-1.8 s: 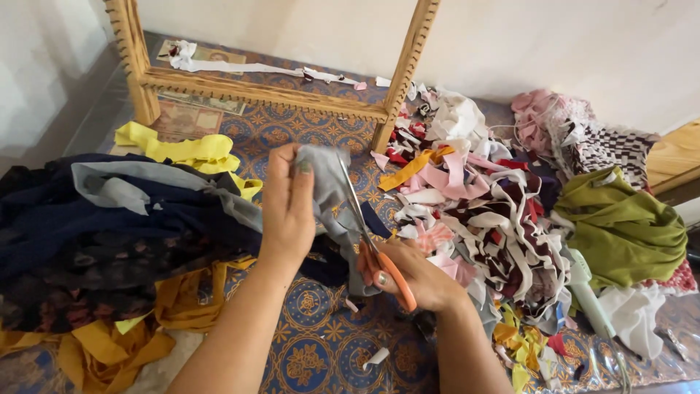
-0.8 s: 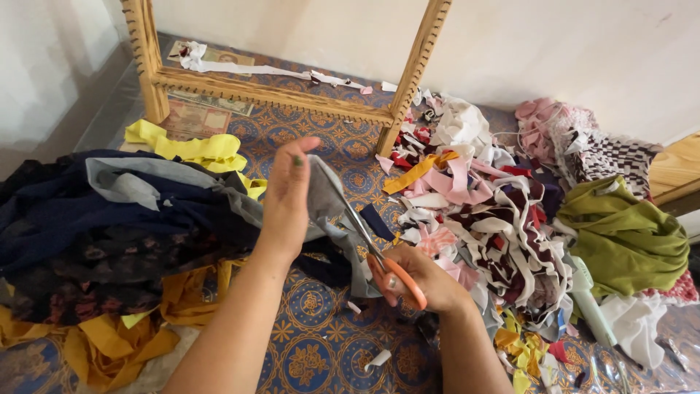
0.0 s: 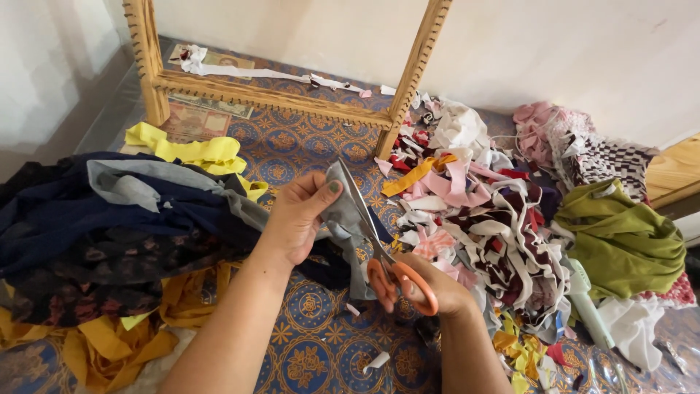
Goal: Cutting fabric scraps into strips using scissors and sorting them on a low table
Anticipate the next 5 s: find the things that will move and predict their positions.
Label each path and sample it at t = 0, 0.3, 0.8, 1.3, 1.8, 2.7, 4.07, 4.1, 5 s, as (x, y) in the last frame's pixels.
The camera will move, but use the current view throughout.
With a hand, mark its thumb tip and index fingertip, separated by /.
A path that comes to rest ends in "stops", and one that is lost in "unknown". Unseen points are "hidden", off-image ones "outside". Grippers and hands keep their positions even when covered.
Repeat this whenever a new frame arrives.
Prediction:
orange-handled scissors: (378, 250) (380, 247) (379, 246) (380, 234) (443, 203) (451, 201) stops
long grey fabric strip: (341, 210) (345, 217) (343, 220) (351, 227) (368, 232) (377, 233) (377, 250) (378, 250) (387, 251)
left hand: (344, 186)/(333, 196) (349, 189)/(338, 200) (347, 186)/(338, 198) (361, 202)/(347, 209) (378, 211)/(382, 206) (360, 209)/(367, 189) (396, 249)/(390, 216) (397, 248)/(390, 216) (392, 247)/(394, 251)
right hand: (404, 284)/(388, 295) (395, 277)/(385, 291) (388, 271)/(399, 291) (401, 273)/(390, 263) (432, 234)/(447, 227) (473, 216)/(473, 210) (397, 226)/(403, 225) (398, 227)/(405, 228) (399, 227)/(394, 231)

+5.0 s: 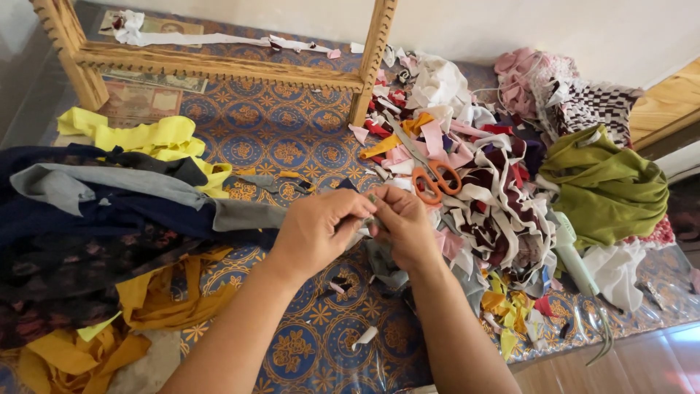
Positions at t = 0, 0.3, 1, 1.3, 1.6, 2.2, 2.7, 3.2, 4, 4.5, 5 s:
long grey fabric strip: (361, 222) (349, 218) (335, 214) (361, 221) (345, 215) (359, 214) (350, 217) (359, 212) (356, 212) (343, 205) (341, 208)
left hand: (364, 218)/(365, 222) (347, 206)/(337, 205) (344, 188)/(344, 188) (368, 215)/(371, 208) (367, 229)/(366, 209) (366, 207)/(357, 200) (356, 210)/(354, 207) (349, 202)/(361, 201) (361, 204)/(358, 201) (337, 192)/(338, 193) (343, 194)/(344, 195)
right hand: (373, 195)/(368, 200) (371, 214)/(370, 194) (358, 237)/(357, 234) (379, 209)/(379, 207) (364, 213)/(364, 208) (368, 210)/(369, 206) (361, 215)/(363, 205) (368, 203)/(368, 199) (364, 204)/(367, 202) (361, 218)/(365, 223) (349, 214)/(356, 215)

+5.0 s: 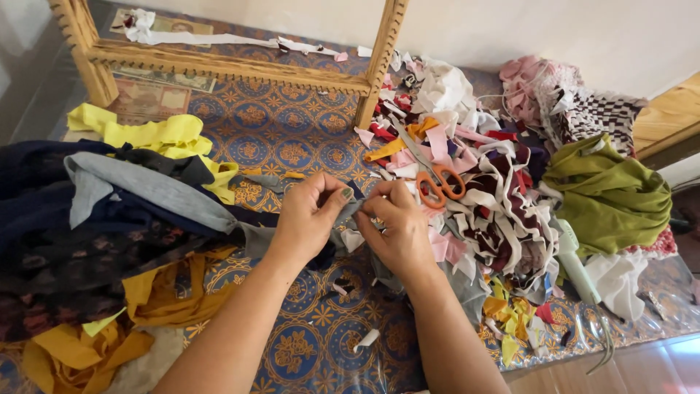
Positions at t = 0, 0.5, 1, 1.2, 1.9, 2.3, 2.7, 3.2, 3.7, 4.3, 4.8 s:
orange-handled scissors: (428, 167) (428, 167) (428, 166) (427, 163) (434, 164) (368, 203) (369, 203) (385, 203) (357, 201) (361, 201) (427, 178)
long grey fabric strip: (349, 210) (354, 204) (350, 189) (351, 185) (331, 175) (332, 179) (331, 181) (333, 174) (323, 196) (324, 186) (343, 172)
left hand: (351, 196)/(352, 197) (353, 199)/(345, 187) (346, 193)/(343, 188) (348, 189)/(342, 184) (332, 182)/(326, 167) (336, 184)/(332, 169) (337, 187)/(335, 172) (326, 169)/(317, 177) (332, 173)/(321, 186) (330, 169)/(319, 182) (335, 166)/(323, 166)
right hand: (356, 216)/(363, 217) (361, 216)/(366, 220) (438, 189)/(441, 183) (431, 195)/(448, 190) (435, 188)/(455, 182) (372, 245)/(384, 218) (370, 244)/(387, 231) (369, 237)/(386, 211) (357, 247)/(372, 217) (362, 235)/(384, 232) (427, 195)/(438, 180)

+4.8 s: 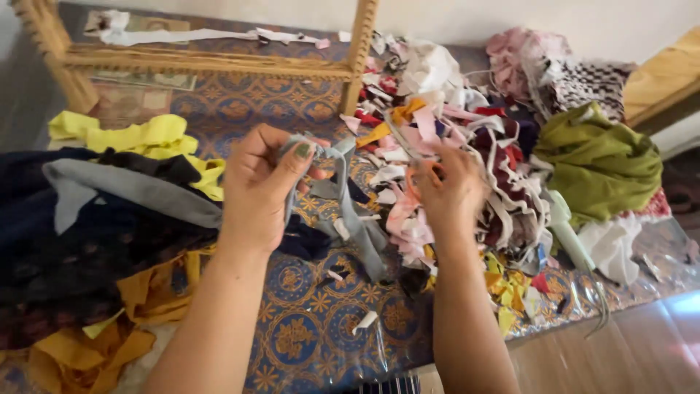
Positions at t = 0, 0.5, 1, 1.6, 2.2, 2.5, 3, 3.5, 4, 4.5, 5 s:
orange-handled scissors: (413, 156) (425, 162) (425, 162) (411, 150) (436, 150) (415, 143) (390, 152) (378, 158) (383, 163) (346, 178) (354, 170)
long grey fabric strip: (323, 153) (248, 130) (223, 175) (229, 190) (212, 197) (206, 193) (206, 190) (210, 191) (209, 192) (178, 188) (184, 194)
right hand: (415, 174)/(426, 158) (376, 208)/(373, 216) (377, 188)/(372, 202) (415, 167)/(419, 162) (440, 177)/(448, 171) (385, 180)/(400, 169) (353, 190)/(374, 176) (347, 198)/(365, 181) (355, 196)/(371, 182) (341, 196)/(346, 204) (340, 202)/(354, 189)

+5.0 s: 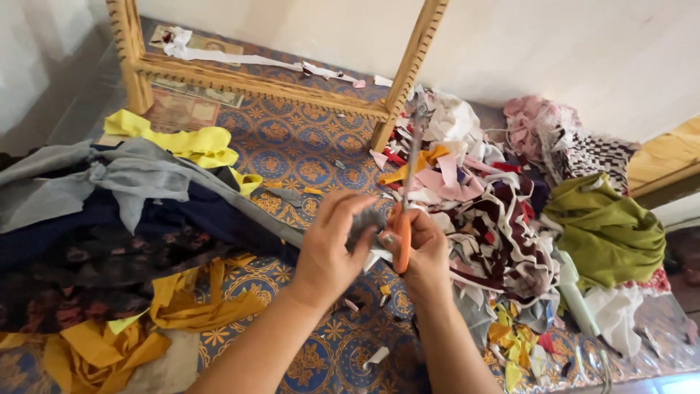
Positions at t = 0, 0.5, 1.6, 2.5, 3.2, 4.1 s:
orange-handled scissors: (405, 204) (437, 202) (430, 213) (353, 233) (396, 219) (426, 208)
long grey fabric strip: (243, 206) (250, 209) (249, 207) (219, 193) (233, 201) (237, 205)
left hand: (373, 225)/(377, 198) (376, 228)/(366, 175) (368, 225)/(366, 199) (311, 191)/(303, 179) (357, 213)/(357, 207) (363, 218)/(362, 214)
right hand: (381, 231)/(392, 221) (399, 225)/(412, 216) (394, 227)/(416, 221) (344, 271)/(349, 248) (361, 254)/(376, 252) (383, 235)/(393, 226)

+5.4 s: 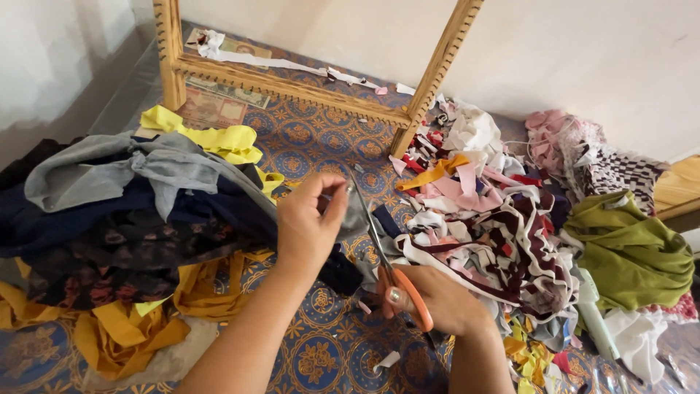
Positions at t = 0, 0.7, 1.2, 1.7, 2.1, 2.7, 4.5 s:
orange-handled scissors: (385, 263) (390, 261) (393, 261) (392, 255) (397, 248) (461, 211) (484, 217)
long grey fabric strip: (252, 190) (248, 185) (254, 189) (256, 191) (260, 196) (289, 213) (293, 215)
left hand: (346, 191)/(345, 187) (327, 176)/(329, 179) (340, 181)/(349, 176) (354, 198)/(355, 197) (372, 215)/(367, 219) (389, 215)/(397, 213) (354, 192)/(368, 197)
right hand: (387, 296)/(387, 305) (393, 298)/(403, 302) (408, 290)/(402, 305) (413, 287)/(410, 309) (415, 283)/(400, 294) (455, 227)/(474, 216) outside

